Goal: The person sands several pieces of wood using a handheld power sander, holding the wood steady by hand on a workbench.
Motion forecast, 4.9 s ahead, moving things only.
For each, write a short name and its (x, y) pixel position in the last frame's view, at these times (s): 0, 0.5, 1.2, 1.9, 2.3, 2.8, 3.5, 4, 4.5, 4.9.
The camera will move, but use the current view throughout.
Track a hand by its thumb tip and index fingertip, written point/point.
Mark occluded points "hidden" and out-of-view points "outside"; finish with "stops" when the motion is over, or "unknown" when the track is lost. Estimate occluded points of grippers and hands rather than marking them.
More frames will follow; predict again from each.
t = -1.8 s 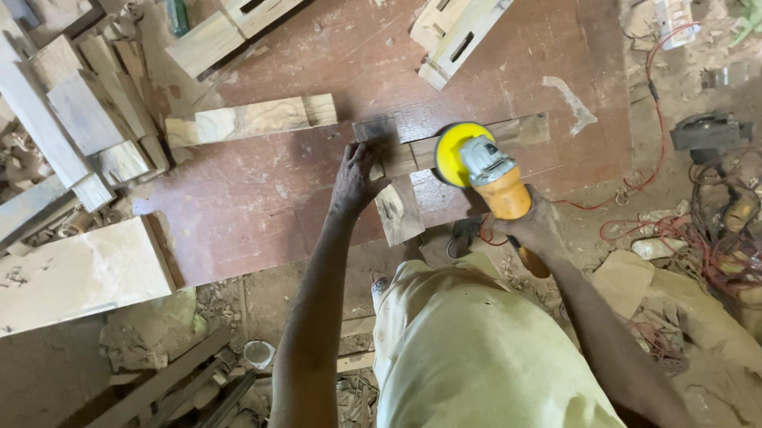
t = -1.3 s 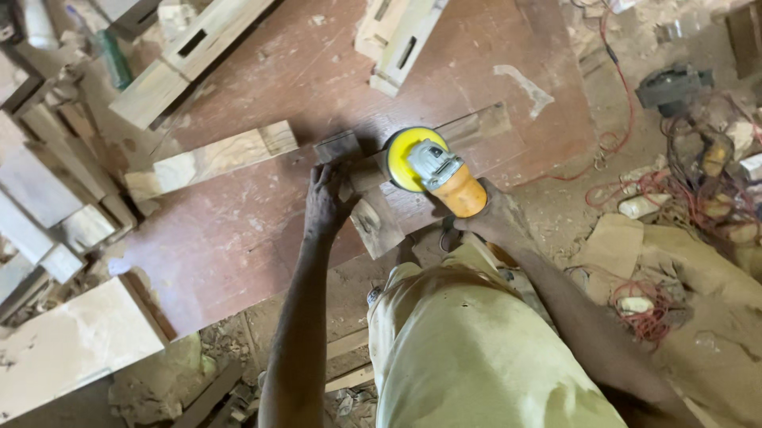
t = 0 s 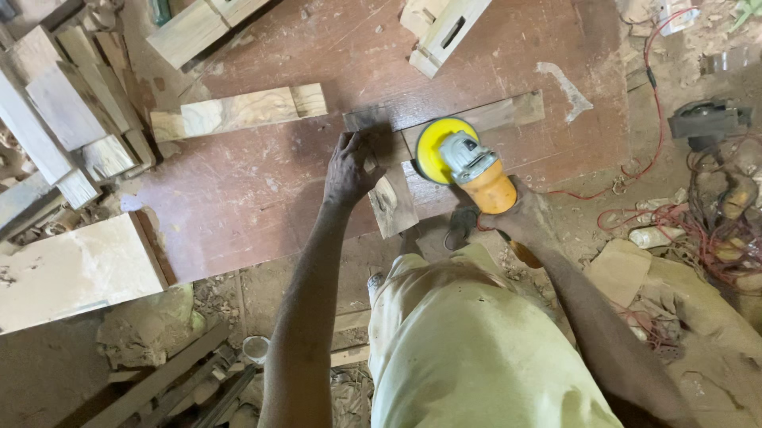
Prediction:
orange power sander with yellow disc: (481, 178) (493, 180) (550, 168) (484, 182) (535, 174) (556, 170) (484, 186) (513, 174) (575, 188) (569, 197)
left hand: (385, 168)/(377, 138) (385, 171)/(378, 140) (385, 168)/(378, 141) (385, 169)/(378, 136) (384, 173)/(377, 141) (385, 172)/(378, 139) (388, 171)/(380, 138) (390, 167)/(381, 136) (393, 147)/(399, 133) (386, 167)/(379, 137)
right hand: (479, 220)/(493, 188) (490, 222)/(509, 193) (538, 208)/(557, 180) (477, 223)/(503, 196) (528, 214)/(549, 189) (542, 213)/(565, 188) (484, 227)/(502, 196) (503, 213)/(521, 186) (551, 228)/(565, 208) (545, 235)/(560, 214)

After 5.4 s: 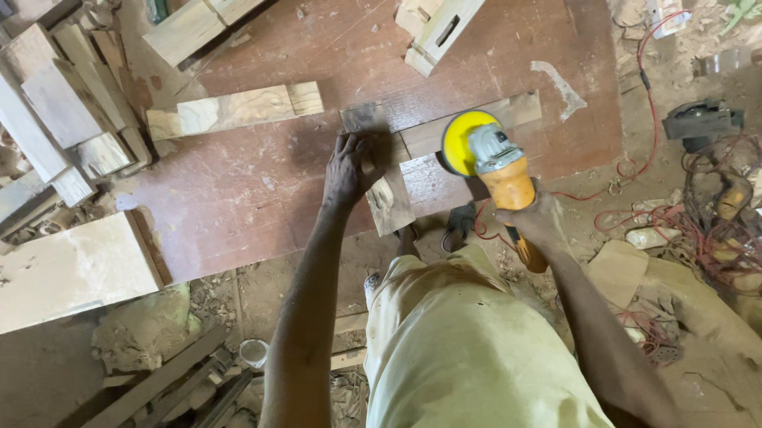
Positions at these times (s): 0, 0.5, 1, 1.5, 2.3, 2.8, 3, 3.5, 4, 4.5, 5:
orange power sander with yellow disc: (502, 172) (465, 169) (543, 152) (516, 172) (492, 183) (599, 170) (606, 192) (604, 208) (571, 195) (524, 163) (473, 176)
wooden plank with tenon ends: (452, 130) (461, 126) (459, 134) (460, 131) (461, 130) (464, 128) (469, 124) (462, 119) (455, 109) (448, 116) (449, 118)
left hand: (383, 167)/(375, 142) (383, 174)/(376, 142) (384, 175)/(379, 142) (387, 172)/(378, 142) (385, 175)/(383, 140) (401, 174)/(379, 132) (426, 164)/(418, 123) (426, 145)/(422, 129) (407, 132)/(406, 113) (387, 172)/(373, 139) (385, 175)/(374, 142)
right hand: (498, 216)/(515, 187) (466, 211)/(482, 181) (531, 192)/(550, 168) (506, 211)/(520, 187) (492, 226)/(511, 196) (574, 208)/(594, 192) (577, 227)/(592, 214) (573, 241)/(590, 226) (548, 234)/(565, 215) (513, 207)/(531, 180) (474, 218)/(488, 186)

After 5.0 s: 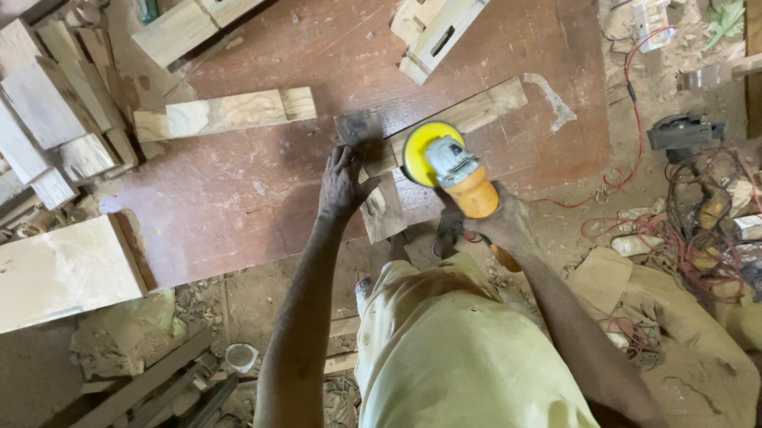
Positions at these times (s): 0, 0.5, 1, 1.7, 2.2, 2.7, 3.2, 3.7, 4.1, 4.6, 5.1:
orange power sander with yellow disc: (466, 183) (491, 176) (524, 163) (463, 169) (535, 137) (499, 162) (500, 164) (539, 149) (475, 177) (470, 183) (466, 177)
right hand: (466, 224)/(480, 193) (486, 213)/(503, 185) (515, 200)/(535, 173) (466, 208)/(481, 180) (526, 180)/(545, 154) (497, 203)/(511, 174) (498, 203)/(513, 175) (529, 191)/(545, 166) (473, 219)/(491, 186) (476, 222)/(488, 191) (469, 218)/(483, 185)

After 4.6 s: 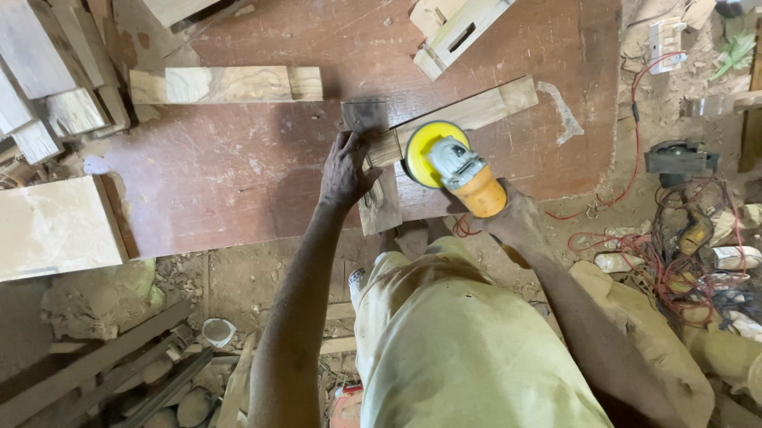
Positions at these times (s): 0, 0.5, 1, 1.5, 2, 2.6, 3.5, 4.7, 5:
orange power sander with yellow disc: (472, 183) (469, 176) (474, 165) (545, 144) (523, 157) (485, 174) (458, 183) (530, 143) (572, 150)
right hand: (473, 223)/(488, 193) (467, 218)/(484, 187) (473, 207)/(489, 177) (530, 185)/(552, 160) (514, 197)/(530, 172) (482, 216)/(498, 190) (459, 226)/(473, 193) (520, 187)/(541, 158) (550, 192)/(570, 170)

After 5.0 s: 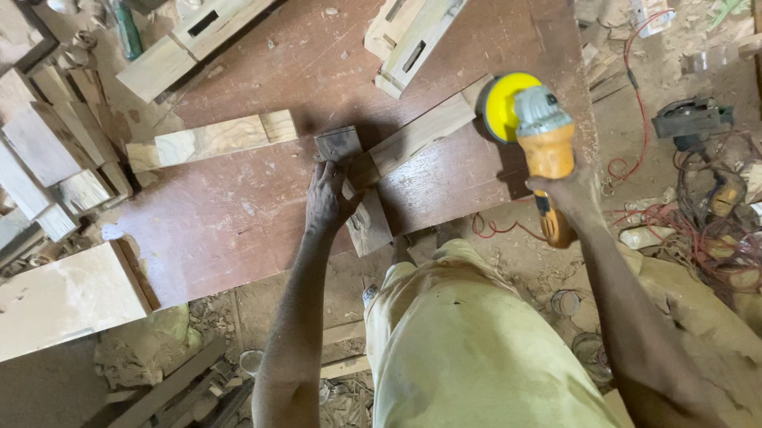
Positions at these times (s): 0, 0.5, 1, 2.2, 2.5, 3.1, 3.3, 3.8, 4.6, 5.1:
orange power sander with yellow disc: (545, 139) (564, 184) (520, 171) (501, 164) (541, 142) (447, 184) (438, 187) (513, 153) (438, 190) (500, 169)
wooden plank with tenon ends: (423, 132) (422, 115) (423, 133) (426, 135) (429, 132) (427, 133) (423, 132) (424, 132) (422, 133) (424, 138)
left hand: (363, 193)/(347, 160) (361, 174)/(356, 160) (355, 168)/(354, 160) (354, 176)/(351, 168) (354, 176)/(352, 168) (351, 171)/(363, 160) (349, 172)/(362, 159) (344, 175)/(366, 160) (351, 172)/(363, 161) (355, 176)/(352, 169)
right hand: (530, 185)/(549, 159) (544, 226)/(556, 212) (510, 215)/(526, 188) (497, 206)/(517, 173) (531, 190)/(549, 165) (452, 228)/(465, 194) (443, 234)/(456, 197) (509, 198)/(527, 167) (444, 237)/(455, 200) (499, 213)/(516, 180)

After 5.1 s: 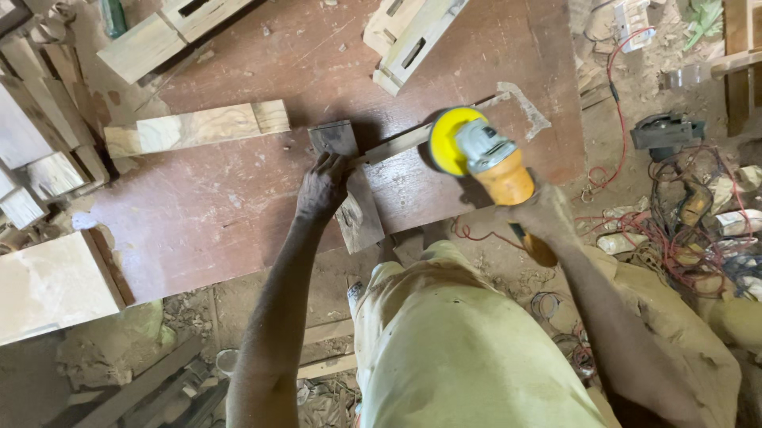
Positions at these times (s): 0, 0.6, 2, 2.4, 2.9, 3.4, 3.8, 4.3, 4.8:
orange power sander with yellow disc: (499, 168) (536, 153) (551, 143) (560, 182) (541, 195) (556, 216) (575, 232) (589, 241) (595, 241)
wooden plank with tenon ends: (425, 134) (428, 130) (429, 121) (405, 118) (396, 122) (394, 123) (400, 120) (418, 114) (436, 109)
left hand: (353, 170)/(350, 163) (353, 168)/(352, 160) (356, 162)/(355, 154) (342, 173)/(328, 151) (329, 176)/(319, 151) (334, 166)/(310, 151) (368, 164)/(344, 134) (403, 146)/(388, 108) (407, 158)/(389, 116)
right hand: (498, 211)/(514, 180) (529, 195)/(548, 168) (536, 188)/(556, 161) (540, 222)/(555, 206) (521, 237)/(533, 217) (531, 255)/(545, 237) (546, 267)/(561, 255) (558, 274)/(572, 262) (561, 272)/(575, 263)

